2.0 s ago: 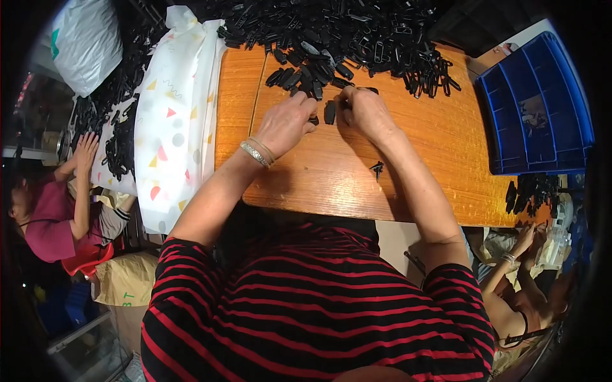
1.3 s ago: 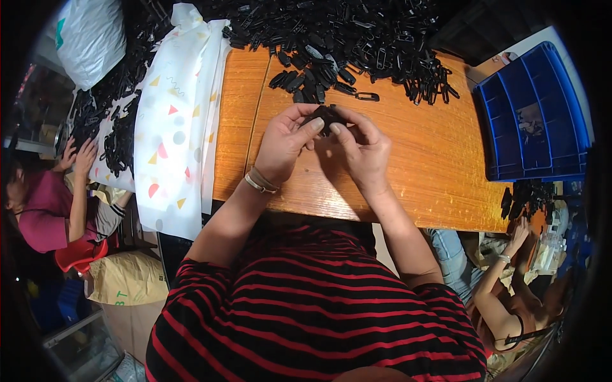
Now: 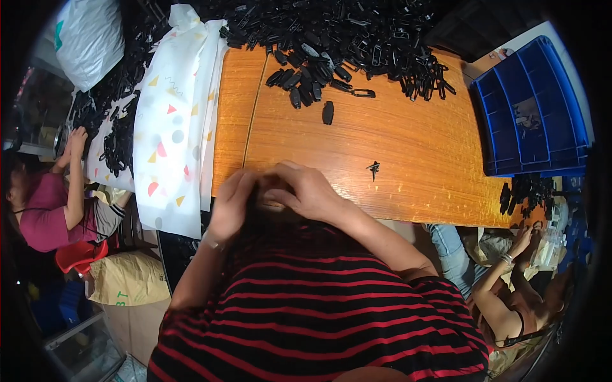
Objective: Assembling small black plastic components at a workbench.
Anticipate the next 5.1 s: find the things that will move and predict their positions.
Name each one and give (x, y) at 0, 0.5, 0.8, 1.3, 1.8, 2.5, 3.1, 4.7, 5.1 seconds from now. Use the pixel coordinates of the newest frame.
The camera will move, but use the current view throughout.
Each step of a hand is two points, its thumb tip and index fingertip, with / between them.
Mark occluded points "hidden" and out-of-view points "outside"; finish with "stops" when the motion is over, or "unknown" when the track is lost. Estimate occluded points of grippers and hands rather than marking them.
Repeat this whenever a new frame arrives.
black plastic buckle body: (328, 113) (328, 113) (324, 109) (329, 112) (339, 107) (333, 111) (339, 129) hidden hidden
black plastic loop clip: (363, 93) (360, 94) (354, 112) (355, 111) (349, 109) (342, 118) hidden hidden hidden
black plastic buckle body: hidden hidden hidden hidden hidden (314, 92) (314, 92) (325, 110) (327, 117)
left hand: (253, 176)/(262, 187) (246, 244)/(240, 240) (329, 115)/(319, 102) (329, 116)/(322, 109) (337, 113)/(338, 102) (334, 120)/(336, 103) (337, 132)/(345, 121) (326, 114)/(321, 99) (326, 117)/(331, 114)
right hand: (274, 186)/(275, 163) (367, 99)/(369, 90) (357, 119)/(364, 111) (358, 116)/(366, 109) (348, 118)/(353, 108) (340, 126)/(344, 116) (343, 135)/(355, 114) (360, 104)/(359, 104) (344, 120)/(339, 117)

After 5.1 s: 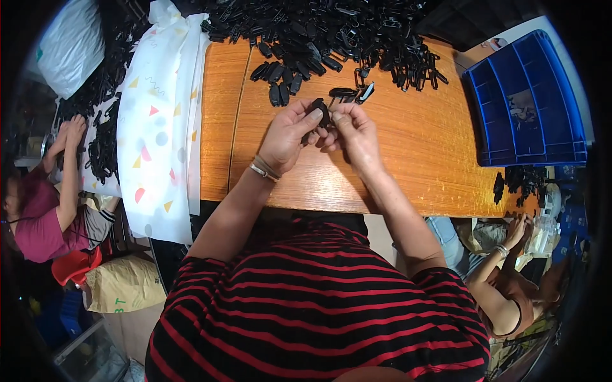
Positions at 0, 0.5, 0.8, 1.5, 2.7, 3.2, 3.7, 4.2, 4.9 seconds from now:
black plastic buckle body: (318, 111) (306, 107) (309, 105) (307, 125) hidden hidden hidden hidden hidden
black plastic buckle body: (274, 95) (274, 95) (274, 95) (274, 95) (274, 95) (278, 97) (273, 105) (289, 107) (297, 112)
black plastic loop clip: hidden hidden hidden (335, 103) (326, 106) (333, 104) (338, 107) (314, 108) (308, 115)
left hand: (317, 110)/(321, 107) (309, 109)/(310, 99) (311, 112)/(312, 99) (301, 117)/(315, 119) (261, 119)/(257, 107) (269, 101)/(267, 93) (271, 112)/(267, 102) (289, 114)/(291, 105) (295, 119)/(297, 105)
right hand: (335, 113)/(330, 110) (335, 114)/(338, 104) (326, 118)/(329, 104) (310, 139)/(322, 112) (328, 110)/(329, 99) (340, 104)/(338, 96) (344, 108)/(341, 97) (312, 122)/(317, 105) (311, 123)/(311, 107)

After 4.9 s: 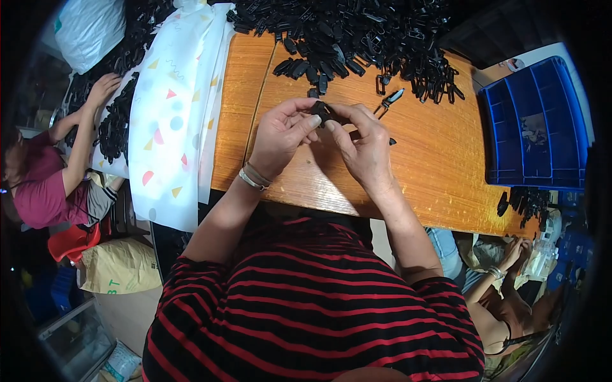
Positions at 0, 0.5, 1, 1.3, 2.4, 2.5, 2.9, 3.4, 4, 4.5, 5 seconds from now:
black plastic buckle body: (318, 111) (309, 122) hidden hidden hidden hidden hidden hidden hidden hidden hidden
black plastic buckle body: (313, 94) (313, 94) (313, 94) (318, 102) (326, 112) (328, 110) (332, 124) (335, 143) (359, 153) hidden hidden
black plastic loop clip: (381, 111) (381, 111) (381, 111) (376, 112) (344, 111) (340, 112) (342, 131) hidden hidden hidden hidden
black plastic loop clip: (392, 141) (392, 141) (392, 141) (392, 141) (392, 141) (392, 141) (392, 141) (392, 141) (392, 141) (392, 141) (367, 140)
left hand: (316, 117)/(319, 104) (312, 126)/(319, 117) (311, 112)/(317, 127) (320, 98)/(308, 90) (323, 113)/(325, 106) (326, 114)/(327, 105) (327, 127)/(333, 115) (328, 128)/(335, 139) (354, 156)/(357, 147) (242, 217)/(241, 220) (244, 231)/(243, 219)
right hand: (332, 124)/(332, 108) (316, 138)/(326, 114) (336, 146)/(339, 127) (382, 116)/(371, 104) (342, 122)/(350, 114) (339, 123)/(346, 114) (330, 136)/(339, 124) (314, 153)/(327, 138) (327, 156)/(338, 122) (337, 170)/(332, 149) (368, 148)/(377, 142)

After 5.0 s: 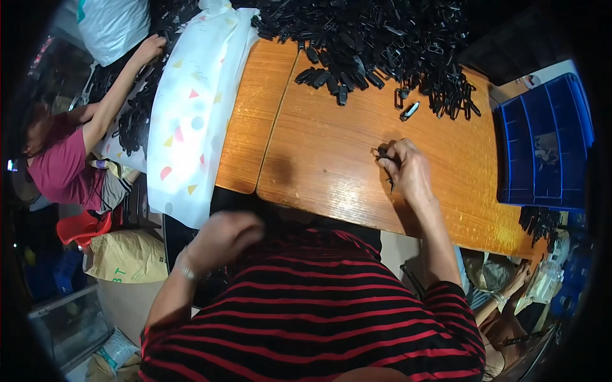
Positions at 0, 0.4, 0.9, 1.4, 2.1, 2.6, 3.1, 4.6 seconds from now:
black plastic loop clip: (382, 152) (364, 146) (351, 146) (357, 116) (353, 130) hidden hidden hidden
shiny black plastic clip: (409, 111) (409, 111) (409, 111) (409, 111) (409, 111) (409, 111) (406, 103) (349, 112)
black plastic buckle body: (304, 75) (305, 72) (303, 94) (339, 113) (341, 124) (336, 144) hidden hidden
black plastic buckle body: hidden hidden hidden (318, 88) (318, 88) (318, 88) (306, 89) (337, 110)
left hand: (255, 232)/(256, 221) (301, 75)/(299, 68) (301, 96)/(298, 89) (335, 117)/(339, 104) (343, 129)/(348, 118) (335, 126)/(341, 141) (321, 90)/(309, 84) (333, 115)/(337, 103)
right hand: (384, 160)/(393, 155) (370, 155)/(374, 149) (351, 157)/(359, 147) (352, 129)/(358, 114) (343, 137)/(353, 120) (328, 152)/(341, 132) (398, 108)/(411, 108) (350, 120)/(356, 107)

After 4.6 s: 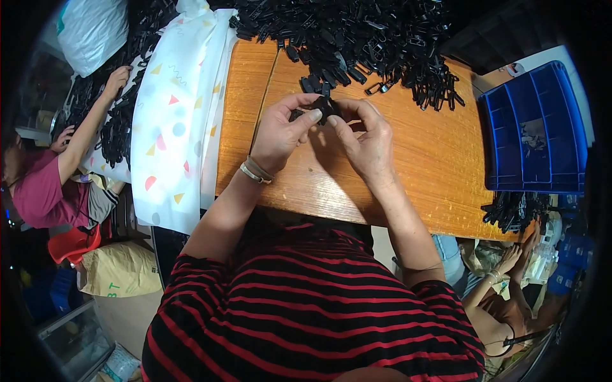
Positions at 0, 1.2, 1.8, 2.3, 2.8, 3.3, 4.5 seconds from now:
black plastic buckle body: (320, 108) (266, 178) hidden hidden hidden hidden hidden
black plastic loop clip: (382, 92) (382, 92) (363, 111) (346, 139) (344, 141) (337, 113) hidden
black plastic buckle body: hidden (308, 88) (308, 88) (310, 89) (304, 102) (325, 110) hidden
left hand: (317, 113)/(320, 101) (259, 160)/(268, 166) (237, 259)/(239, 248) (303, 92)/(309, 85) (300, 105)/(299, 95) (322, 119)/(324, 102) (308, 88)/(310, 90)
right hand: (334, 118)/(339, 104) (274, 184)/(271, 152) (359, 113)/(366, 99) (348, 139)/(353, 131) (347, 145)/(350, 135) (336, 123)/(341, 111) (364, 105)/(365, 96)

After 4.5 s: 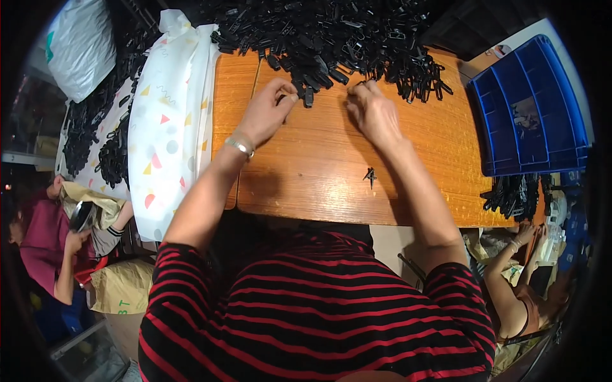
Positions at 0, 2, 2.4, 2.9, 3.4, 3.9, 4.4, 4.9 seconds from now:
black plastic buckle body: (283, 95) (302, 144) (297, 140) hidden hidden hidden hidden hidden
black plastic loop clip: (368, 83) (368, 83) (368, 83) (336, 115) (342, 121) (343, 117) (332, 112) (327, 119)
black plastic buckle body: hidden (310, 97) (310, 97) (311, 104) (310, 106) (317, 108) (321, 109) (314, 114)
left hand: (291, 95)/(294, 97) (295, 127)/(307, 135) (300, 118)/(306, 129) (306, 99)/(307, 96) (307, 109)/(307, 97) (314, 113)/(314, 101) (320, 114)/(322, 106) (313, 121)/(314, 108)
right hand: (349, 105)/(349, 96) (294, 154)/(308, 126) (303, 149)/(310, 131) (325, 125)/(329, 113) (346, 118)/(352, 117) (345, 119)/(353, 115) (331, 120)/(335, 106) (325, 125)/(325, 110)

